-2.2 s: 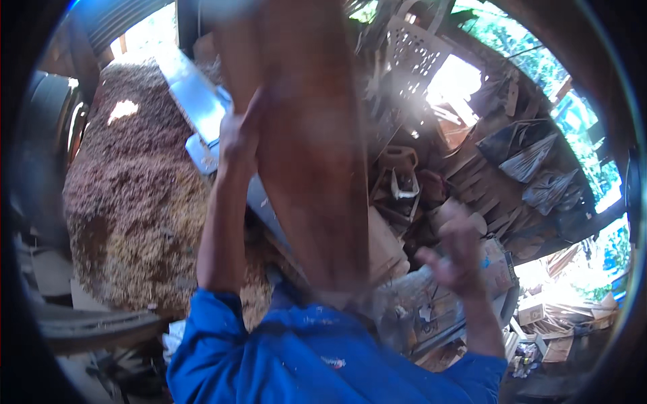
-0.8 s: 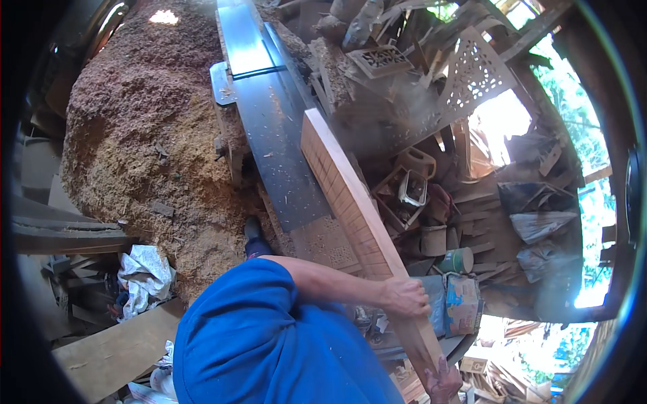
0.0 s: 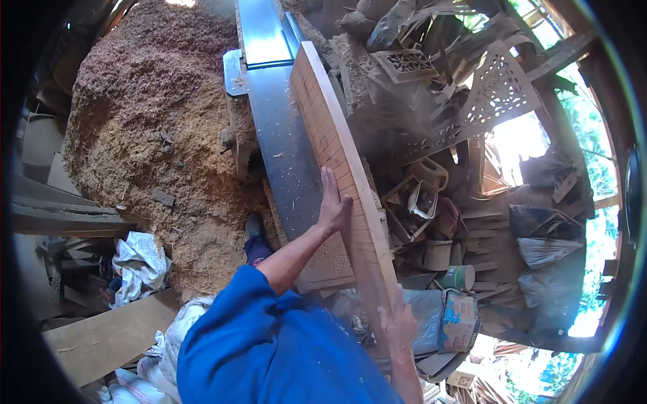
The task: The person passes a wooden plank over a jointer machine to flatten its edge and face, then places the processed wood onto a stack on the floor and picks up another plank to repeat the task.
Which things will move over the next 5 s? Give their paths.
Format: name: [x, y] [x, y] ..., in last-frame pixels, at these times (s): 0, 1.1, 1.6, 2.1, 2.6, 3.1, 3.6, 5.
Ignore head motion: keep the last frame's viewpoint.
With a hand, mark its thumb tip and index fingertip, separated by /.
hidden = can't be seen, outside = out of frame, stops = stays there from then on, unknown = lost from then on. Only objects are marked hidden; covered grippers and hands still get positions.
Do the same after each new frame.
long reddish-brown wooden plank: [353, 192] [339, 152] [333, 130] [330, 116] [315, 91] [304, 65] [291, 49] [280, 26]
left hand: [351, 196]/[327, 169] [337, 149]/[315, 127] [329, 126]/[308, 108] [322, 114]/[306, 101] [322, 115]/[306, 103] [325, 119]/[310, 105] [342, 130]/[320, 114] [321, 66]/[300, 65]
right hand: [381, 310]/[402, 284] [372, 273]/[392, 240] [364, 250]/[387, 211] [357, 221]/[377, 180] [343, 175]/[358, 133] [324, 103]/[335, 67] [311, 69]/[322, 39] [293, 32]/[305, 10]

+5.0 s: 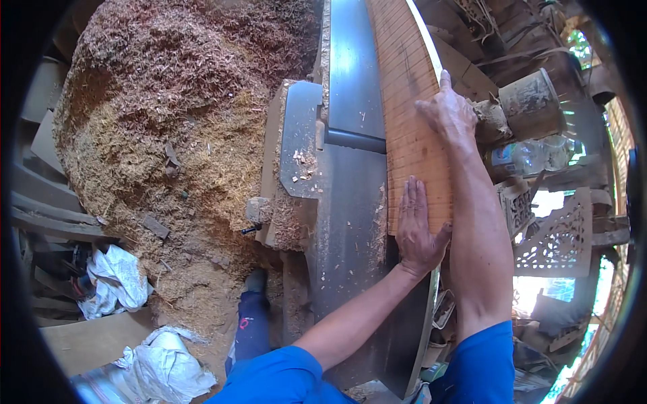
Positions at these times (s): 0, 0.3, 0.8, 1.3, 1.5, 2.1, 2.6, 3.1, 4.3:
long reddish-brown wooden plank: [411, 86] [405, 77] [401, 41] [398, 33] [395, 27] [420, 146] [402, 314] [416, 347] [422, 301]
left hand: [456, 222]/[416, 181] [450, 203]/[414, 167] [447, 174]/[414, 142] [432, 125]/[404, 106] [426, 114]/[396, 97] [403, 268]/[391, 229] [399, 252]/[389, 222] [403, 329]/[396, 296] [411, 273]/[404, 241]
right hand: [420, 102]/[449, 74] [416, 93]/[444, 64] [414, 76]/[439, 47] [409, 83]/[429, 50] [416, 74]/[425, 43] [425, 247]/[454, 200] outside outside [410, 358]/[447, 330]

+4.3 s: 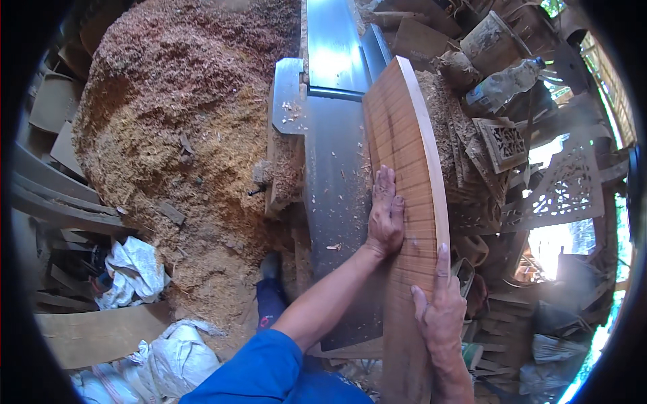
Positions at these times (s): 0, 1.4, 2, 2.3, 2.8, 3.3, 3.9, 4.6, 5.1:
long reddish-brown wooden plank: [417, 222] [411, 198] [412, 182] [411, 174] [411, 159] [404, 150] [408, 167] [402, 143] [396, 123]
left hand: [401, 198]/[389, 170] [399, 162]/[380, 140] [402, 163]/[380, 140] [403, 165]/[382, 142] [402, 169]/[382, 144] [400, 171]/[380, 147] [400, 165]/[381, 143] [400, 164]/[380, 141] unknown
right hand: [417, 293]/[447, 246] [414, 191]/[438, 141] [407, 151]/[428, 105] [405, 132]/[424, 90] [400, 104]/[415, 66] [392, 85]/[404, 50] [412, 329]/[450, 290] [415, 285]/[450, 238] [414, 249]/[449, 197]

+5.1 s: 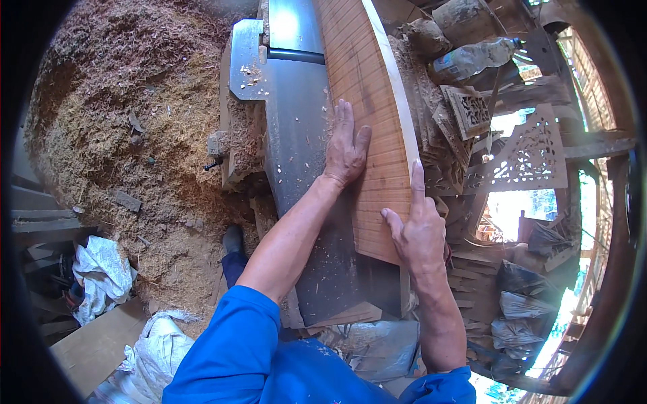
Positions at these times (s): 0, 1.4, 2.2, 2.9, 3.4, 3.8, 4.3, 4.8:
long reddish-brown wooden plank: [366, 86] [356, 64] [345, 31] [337, 10] [334, 5] [333, 4] [331, 0] outside
right hand: [387, 214]/[422, 162] [379, 128]/[407, 82] [372, 92]/[398, 50] [365, 63]/[390, 24] [360, 47]/[385, 12] [358, 39]/[382, 4] [354, 28]/outside [352, 20]/outside

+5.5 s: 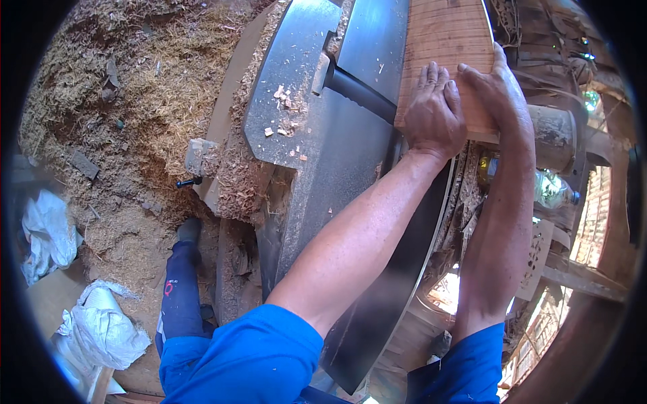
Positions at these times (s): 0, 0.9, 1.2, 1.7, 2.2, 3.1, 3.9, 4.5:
long reddish-brown wooden plank: [448, 30] [450, 23] outside [506, 79] outside outside outside outside
right hand: [462, 66]/[491, 48] [460, 55]/[490, 43] [453, 57]/[489, 39] [503, 277]/[556, 207] outside outside outside outside

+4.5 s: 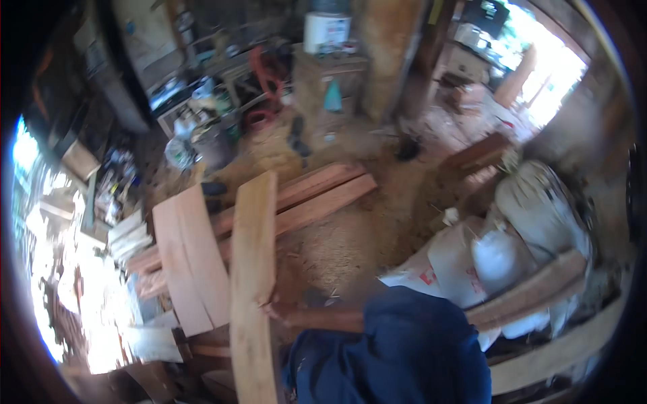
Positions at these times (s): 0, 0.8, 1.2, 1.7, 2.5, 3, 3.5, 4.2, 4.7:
long reddish-brown wooden plank: [253, 293] [264, 264] [256, 249] [255, 249] [248, 256] [245, 251] stops
right hand: [259, 304]/[261, 291] [238, 243]/[241, 242] [229, 227]/[234, 226] [231, 239]/[233, 230] [227, 240]/[230, 234] [235, 244]/[236, 234] [260, 250]/[260, 246] [276, 250]/[273, 249] [235, 253]/[239, 250]

